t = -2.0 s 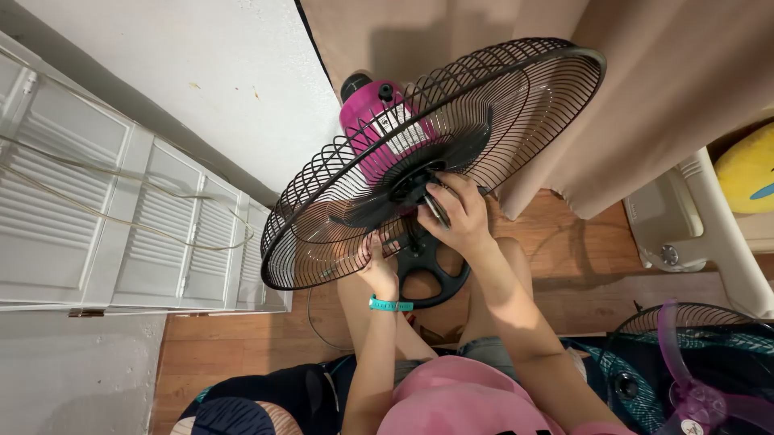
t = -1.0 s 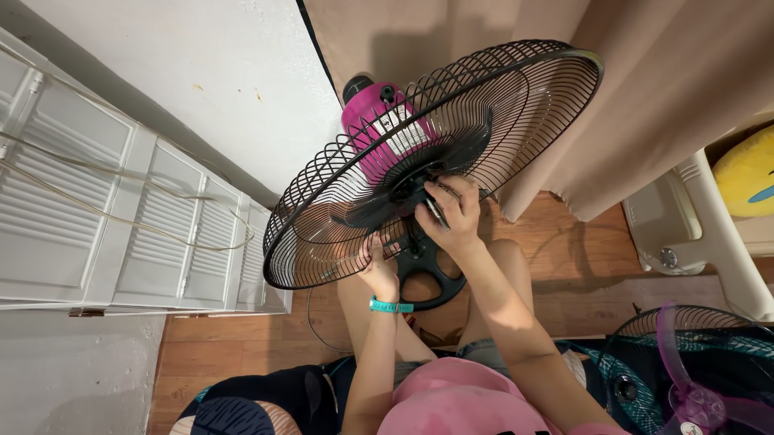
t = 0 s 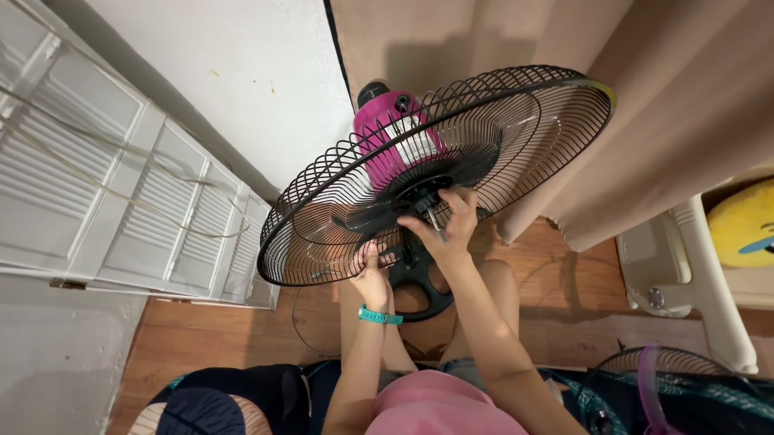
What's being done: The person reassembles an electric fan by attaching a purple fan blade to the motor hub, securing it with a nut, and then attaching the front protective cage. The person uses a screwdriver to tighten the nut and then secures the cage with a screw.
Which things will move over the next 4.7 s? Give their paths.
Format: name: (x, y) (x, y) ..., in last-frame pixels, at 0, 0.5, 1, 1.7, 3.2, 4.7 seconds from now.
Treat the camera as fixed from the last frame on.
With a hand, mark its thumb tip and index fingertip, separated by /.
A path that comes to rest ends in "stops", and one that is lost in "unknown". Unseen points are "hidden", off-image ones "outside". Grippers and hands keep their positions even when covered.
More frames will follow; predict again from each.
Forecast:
pink stand fan with black rear grille: (417, 176) (418, 173) (419, 169) (418, 168) (425, 164) (430, 166)
right hand: (399, 220)/(444, 191) (412, 211)/(435, 195) (410, 219)/(445, 204) (418, 211)/(434, 194) (416, 207)/(448, 192) (414, 220)/(450, 199)

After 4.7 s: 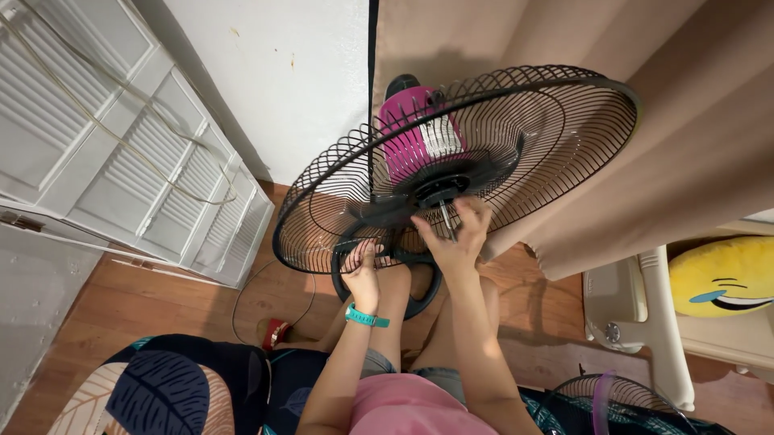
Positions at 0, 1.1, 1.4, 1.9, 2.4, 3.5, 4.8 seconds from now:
pink stand fan with black rear grille: (434, 170) (432, 167) (432, 171) (435, 169) (433, 167) (412, 169) (425, 161)
right hand: (418, 218)/(459, 204) (421, 200)/(453, 204) (416, 214)/(449, 203) (418, 209)/(460, 194) (423, 202)/(452, 189) (429, 195)/(449, 197) (420, 207)/(451, 192)

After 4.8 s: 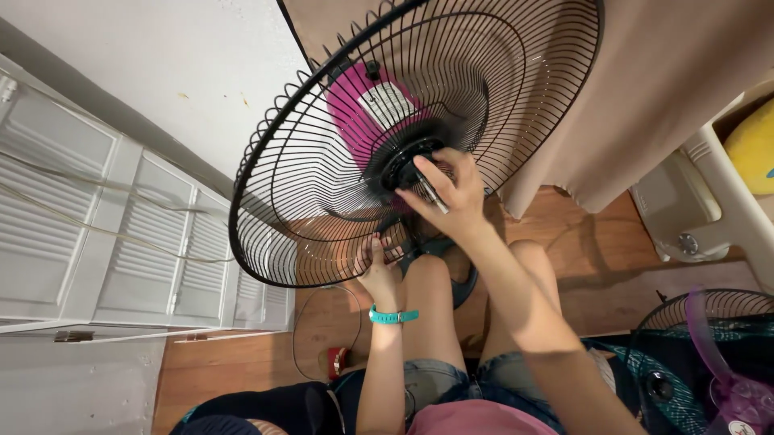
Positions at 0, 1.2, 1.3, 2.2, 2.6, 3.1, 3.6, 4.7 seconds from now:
right hand: (402, 187)/(421, 158) (407, 167)/(433, 157) (388, 185)/(431, 158) (405, 185)/(403, 168) (404, 168)/(424, 160) (408, 187)/(406, 167) (403, 173)/(429, 158) (401, 173)/(431, 154)

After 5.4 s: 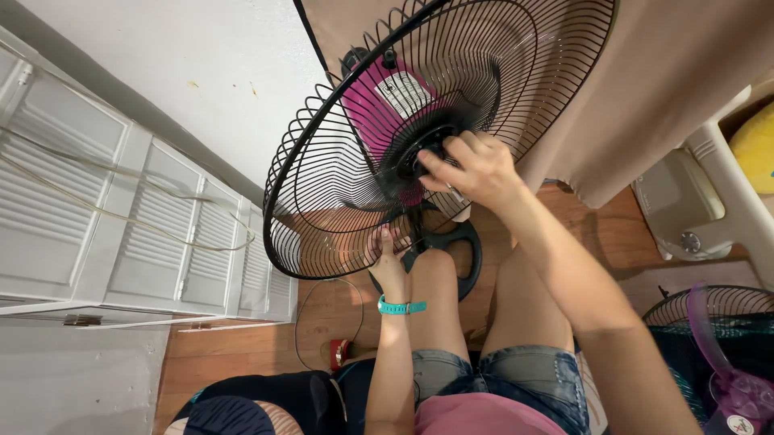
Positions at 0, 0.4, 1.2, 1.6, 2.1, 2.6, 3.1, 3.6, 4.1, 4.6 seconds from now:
right hand: (427, 173)/(424, 155) (420, 158)/(447, 146) (414, 175)/(445, 142) (411, 183)/(447, 144) (449, 159)/(414, 162) (413, 174)/(439, 138) (413, 159)/(448, 145) (447, 166)/(414, 167) (418, 178)/(426, 149) (416, 181)/(430, 150)

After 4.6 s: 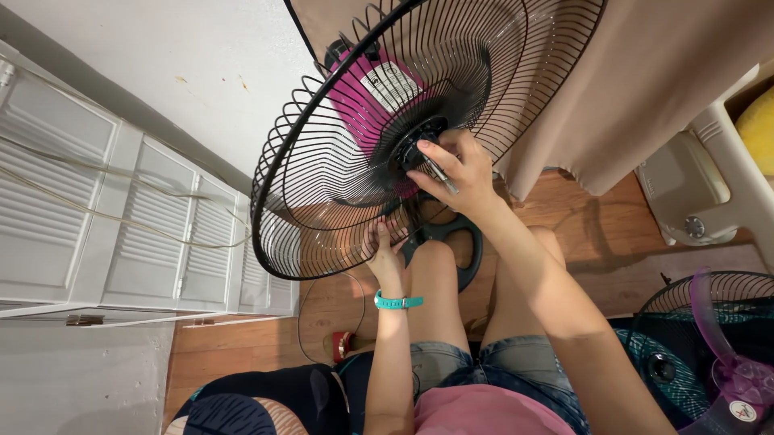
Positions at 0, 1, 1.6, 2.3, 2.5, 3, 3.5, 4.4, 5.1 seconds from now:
pink stand fan with black rear grille: (408, 121) (404, 121) (407, 121) (410, 122) (428, 145) stops
black plastic grille lock nut: (421, 143) (419, 141) (421, 143) (423, 142) (435, 164) stops
translucent purple fan blade: (744, 383) (744, 383) (744, 383) (744, 383) (744, 383) (744, 383) (744, 383) (705, 391) (736, 394)
left hand: (380, 223)/(384, 219) (380, 223)/(385, 217) (380, 224)/(384, 218) (384, 229)/(377, 221) (407, 232)/(396, 228) (527, 247)/(526, 228) (600, 296)/(601, 287) (669, 390)/(656, 383) (711, 382)/(714, 362)
right hand: (410, 173)/(422, 140) (414, 148)/(438, 138) (414, 165)/(417, 138) (407, 179)/(451, 135) (432, 195)/(466, 161) (531, 228)/(544, 215) (623, 284)/(630, 282) (688, 419)/(719, 434) (715, 429)/(722, 421)

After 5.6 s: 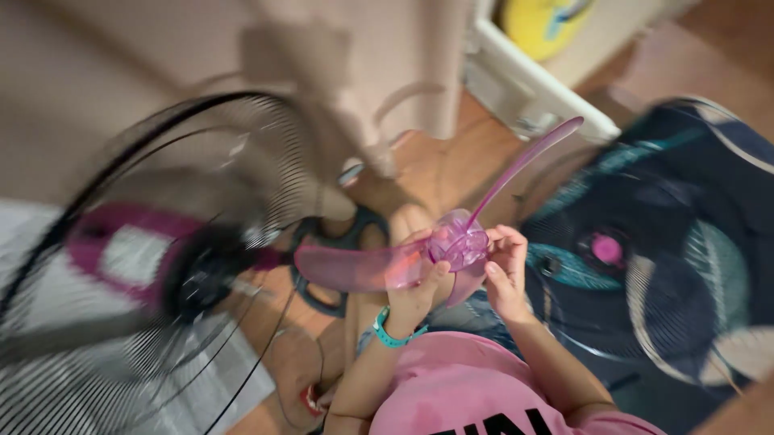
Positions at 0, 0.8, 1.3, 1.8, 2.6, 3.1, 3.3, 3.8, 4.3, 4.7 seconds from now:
translucent purple fan blade: (457, 242) (291, 285) (282, 287) (272, 286) (258, 284) (257, 290) (255, 290) (255, 301) (281, 289) (264, 298)
left hand: (447, 263)/(427, 232) (288, 335)/(244, 309) (242, 270)/(247, 255) (239, 265)/(242, 254) (232, 272)/(239, 260) (230, 289)/(238, 258) (224, 285)/(240, 259) (217, 283)/(233, 276) (222, 285)/(230, 261) (257, 300)/(270, 267)
right hand: (488, 267)/(500, 231) (313, 288)/(299, 248) (295, 295)/(276, 250) (287, 295)/(268, 251) (273, 297)/(235, 251) (282, 313)/(255, 243) (266, 324)/(270, 261) (256, 328)/(255, 277) (284, 317)/(291, 256) (263, 337)/(255, 277)

